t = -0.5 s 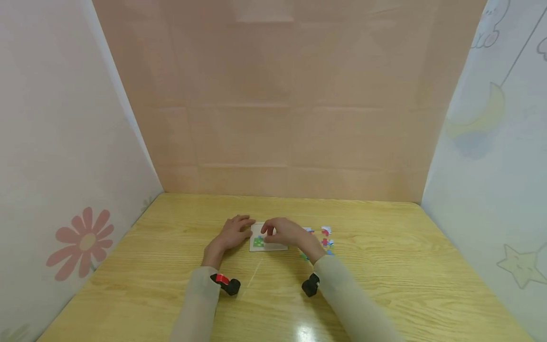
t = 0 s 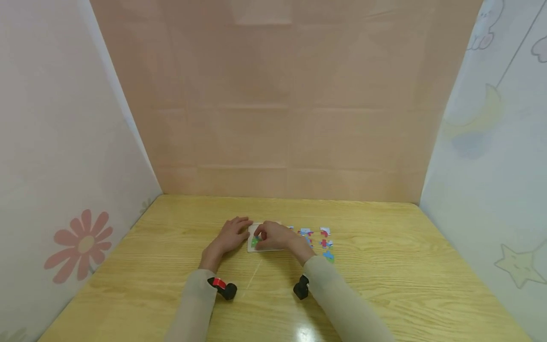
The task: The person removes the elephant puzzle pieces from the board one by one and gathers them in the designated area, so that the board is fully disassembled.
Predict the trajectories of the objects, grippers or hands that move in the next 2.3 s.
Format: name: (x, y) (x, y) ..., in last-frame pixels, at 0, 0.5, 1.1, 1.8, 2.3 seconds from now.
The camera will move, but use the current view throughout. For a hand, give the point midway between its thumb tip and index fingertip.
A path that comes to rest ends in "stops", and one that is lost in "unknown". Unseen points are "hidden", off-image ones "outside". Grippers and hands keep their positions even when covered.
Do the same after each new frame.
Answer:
green puzzle piece: (256, 243) (255, 243) (254, 243) (272, 241) (284, 244)
right hand: (258, 245) (258, 246) (258, 243) (277, 239) (289, 243)

